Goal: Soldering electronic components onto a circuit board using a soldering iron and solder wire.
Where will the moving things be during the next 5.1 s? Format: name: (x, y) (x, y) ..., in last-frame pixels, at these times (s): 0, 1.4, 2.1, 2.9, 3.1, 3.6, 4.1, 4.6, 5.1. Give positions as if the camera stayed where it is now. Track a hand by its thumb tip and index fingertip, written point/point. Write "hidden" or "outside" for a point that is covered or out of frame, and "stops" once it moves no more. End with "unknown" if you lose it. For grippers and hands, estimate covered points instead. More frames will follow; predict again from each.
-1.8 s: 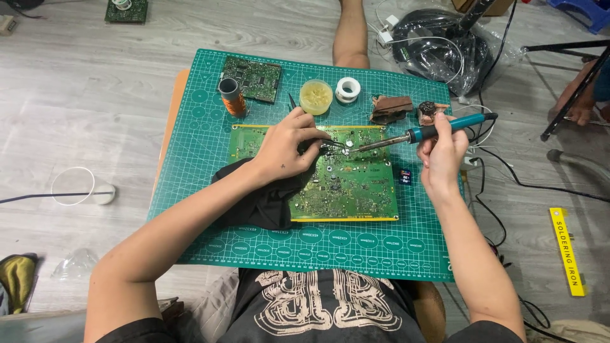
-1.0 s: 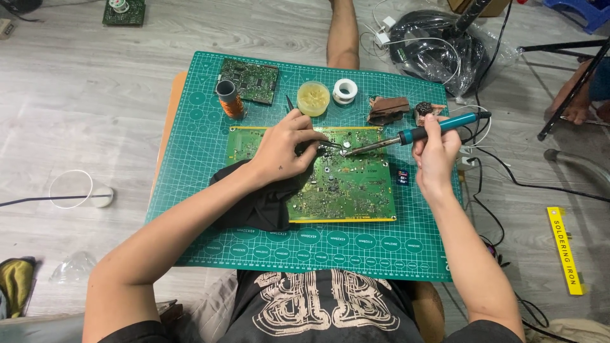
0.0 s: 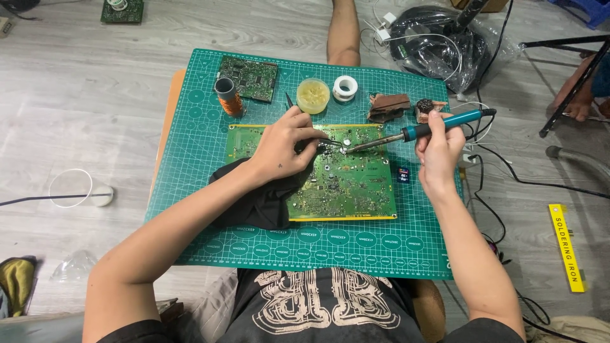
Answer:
teal-handled soldering iron: (420, 131) (423, 130) (433, 128) (426, 129) (426, 129) (431, 128) (434, 129) (432, 129) (429, 130)
left hand: (315, 140)/(321, 139) (316, 155)/(322, 150) (313, 151)/(320, 147) (322, 151)/(326, 145) (322, 150)/(327, 145) (318, 135)/(324, 140) (324, 137)/(311, 140) (321, 143)/(317, 144) (310, 133)/(306, 139)
right hand: (437, 114)/(429, 120) (439, 114)/(432, 121) (453, 112)/(446, 120) (446, 110)/(436, 120) (447, 111)/(436, 120) (457, 111)/(444, 120) (458, 112)/(447, 118) (457, 112)/(444, 119) (452, 111)/(441, 122)

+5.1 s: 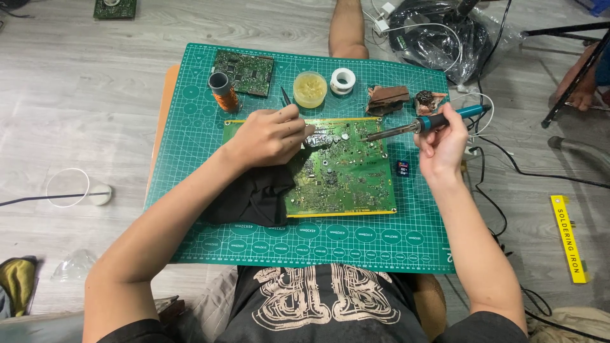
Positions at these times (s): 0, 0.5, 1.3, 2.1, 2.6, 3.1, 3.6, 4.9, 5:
left hand: (307, 129)/(303, 135) (307, 130)/(305, 137) (311, 134)/(301, 143) (308, 141)/(309, 142) (306, 141)/(307, 140) (312, 146)/(313, 147) (310, 139)/(312, 141) stops
right hand: (453, 103)/(441, 115) (446, 105)/(439, 115) (436, 106)/(429, 112) (430, 108)/(424, 113) (442, 106)/(434, 113) (442, 106)/(434, 114) (447, 105)/(439, 112) (435, 108)/(427, 116) (433, 107)/(425, 114)

